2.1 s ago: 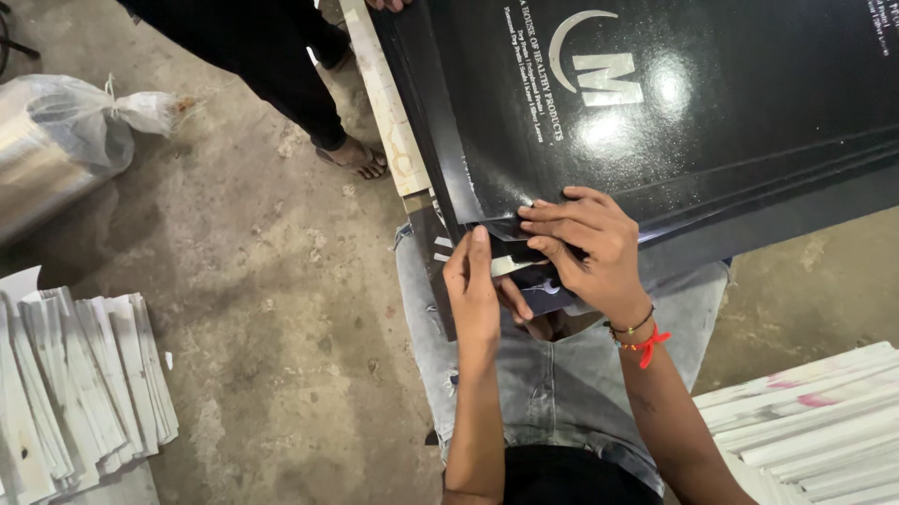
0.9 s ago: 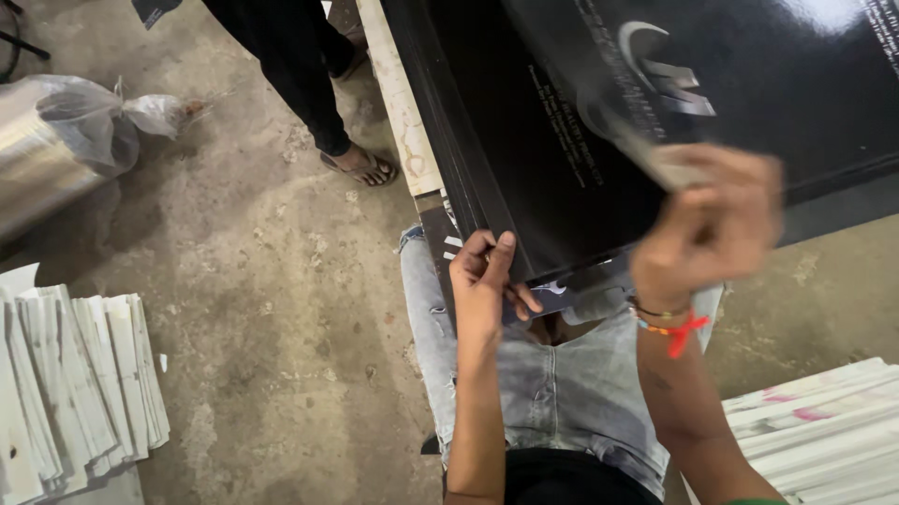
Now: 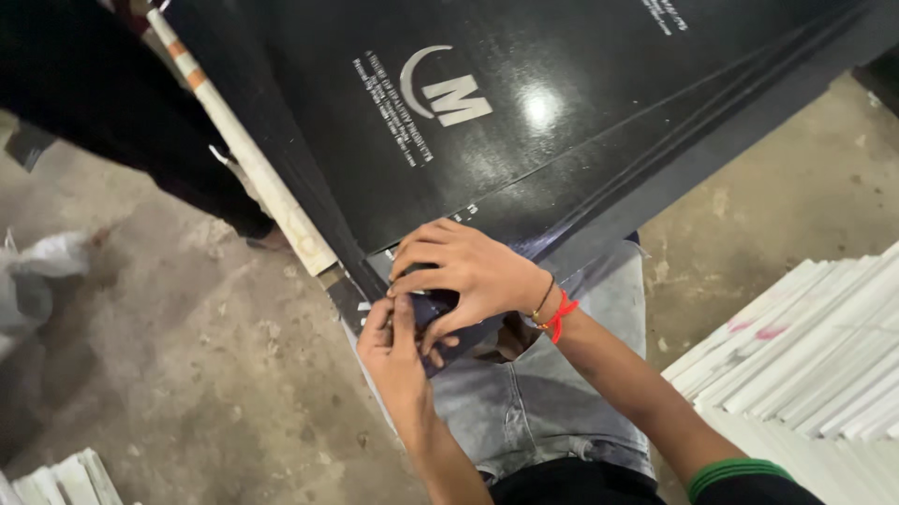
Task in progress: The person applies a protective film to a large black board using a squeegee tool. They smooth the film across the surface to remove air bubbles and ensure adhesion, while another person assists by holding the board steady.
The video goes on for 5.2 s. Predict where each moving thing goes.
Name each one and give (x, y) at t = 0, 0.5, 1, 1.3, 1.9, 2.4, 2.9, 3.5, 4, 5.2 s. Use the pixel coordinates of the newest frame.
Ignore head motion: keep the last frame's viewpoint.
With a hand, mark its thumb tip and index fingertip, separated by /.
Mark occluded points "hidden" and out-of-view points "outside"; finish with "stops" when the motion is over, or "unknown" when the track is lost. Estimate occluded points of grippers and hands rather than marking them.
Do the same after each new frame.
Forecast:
glossy black printed sheet: (534, 203) (547, 187) (525, 137) (518, 118) (512, 150) (503, 148) (466, 151) hidden hidden hidden
glossy black printed sheet: hidden hidden hidden hidden hidden hidden (522, 213) (522, 213) (492, 192) (486, 172)
left hand: (399, 297)/(417, 304) (353, 308)/(362, 302) (385, 298)/(374, 291) (399, 309)/(373, 289) (396, 314)/(369, 287) (371, 313)/(370, 286) (388, 304)/(376, 280) (387, 298)/(376, 287) (371, 303)/(368, 288) (387, 300)/(372, 283)
right hand: (427, 341)/(399, 293) (428, 293)/(433, 277) (428, 287)/(440, 276) (430, 282)/(446, 276) (418, 271)/(436, 266) (368, 278)/(352, 258) (435, 337)/(413, 287) (423, 348)/(399, 278) (421, 345)/(409, 294) (378, 299)/(359, 289)

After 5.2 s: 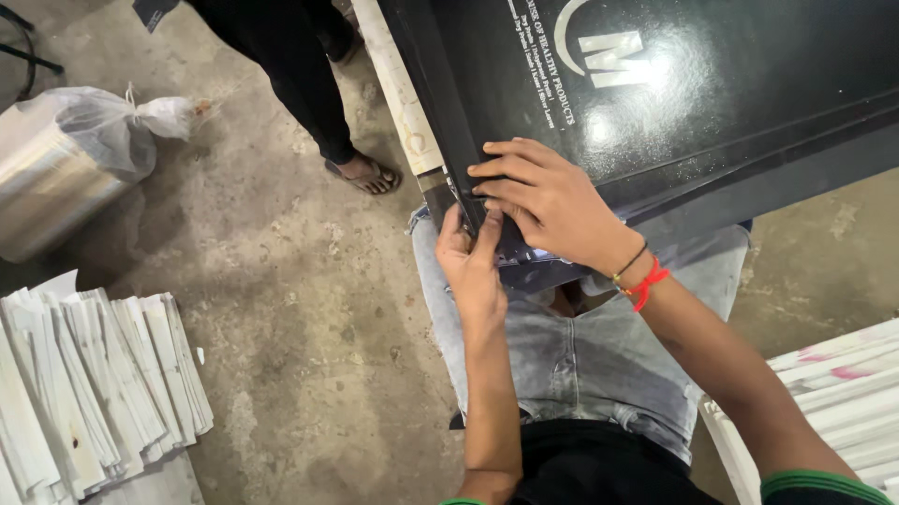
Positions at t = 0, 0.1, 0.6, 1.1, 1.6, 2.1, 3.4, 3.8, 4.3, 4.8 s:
glossy black printed sheet: (660, 91) (658, 95) (631, 61) hidden hidden hidden hidden hidden hidden hidden
glossy black printed sheet: hidden hidden (673, 141) (652, 118) (662, 113) (650, 92) hidden hidden hidden hidden
glossy black printed sheet: hidden hidden hidden hidden hidden hidden (608, 137) (636, 127) (648, 87) (666, 57)
left hand: (495, 215)/(483, 195) (497, 214)/(483, 192) (491, 207)/(483, 195) (482, 206)/(480, 197) (468, 209)/(474, 199) (492, 212)/(484, 196) (486, 208)/(483, 191) (479, 214)/(479, 191) (497, 215)/(484, 194) (495, 213)/(485, 194)
right hand: (497, 206)/(482, 191) (493, 211)/(478, 193) (534, 254)/(530, 196) (528, 250)/(528, 194) (552, 163)/(565, 169) (508, 172)/(502, 159) (624, 367)/(615, 350) (517, 250)/(520, 200) (558, 137)/(582, 136) (614, 76)/(612, 88)

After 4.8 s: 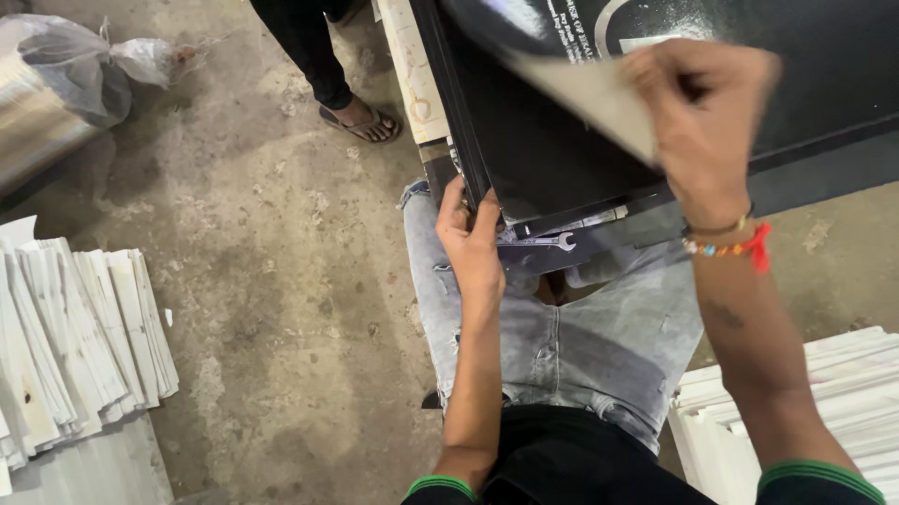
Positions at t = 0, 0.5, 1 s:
glossy black printed sheet: (688, 42) (654, 77) (644, 38)
glossy black printed sheet: (576, 154) (622, 133) (657, 116)
right hand: (637, 55)/(631, 69) (497, 186)/(498, 159) (552, 161)/(558, 151)

